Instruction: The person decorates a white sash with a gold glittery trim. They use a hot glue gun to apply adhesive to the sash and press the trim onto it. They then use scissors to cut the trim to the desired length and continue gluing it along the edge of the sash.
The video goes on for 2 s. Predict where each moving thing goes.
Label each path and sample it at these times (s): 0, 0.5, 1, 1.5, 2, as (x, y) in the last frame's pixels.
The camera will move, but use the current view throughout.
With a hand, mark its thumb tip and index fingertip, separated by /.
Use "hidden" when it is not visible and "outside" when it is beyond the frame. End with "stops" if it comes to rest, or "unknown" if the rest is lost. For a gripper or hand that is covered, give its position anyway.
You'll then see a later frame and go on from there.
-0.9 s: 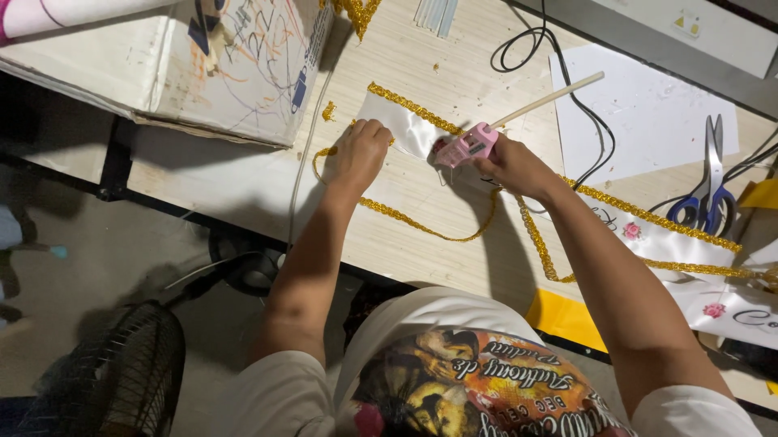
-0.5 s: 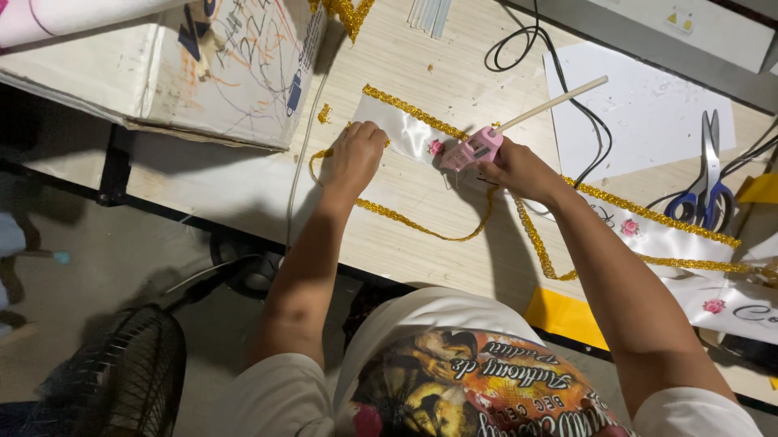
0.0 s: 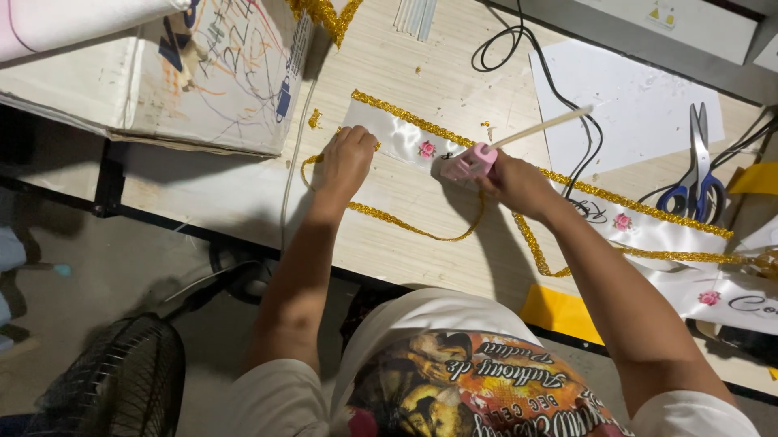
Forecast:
pink hot glue gun: (472, 161) (618, 131) (663, 109) stops
left hand: (367, 147)/(371, 145) (371, 153)/(369, 143) (337, 168)/(314, 153) (320, 174)/(322, 164) (387, 209)/(388, 204)
right hand: (477, 179)/(488, 172) (591, 157)/(591, 153) (634, 140)/(658, 132) (451, 212)/(449, 209) (405, 174)/(389, 199)

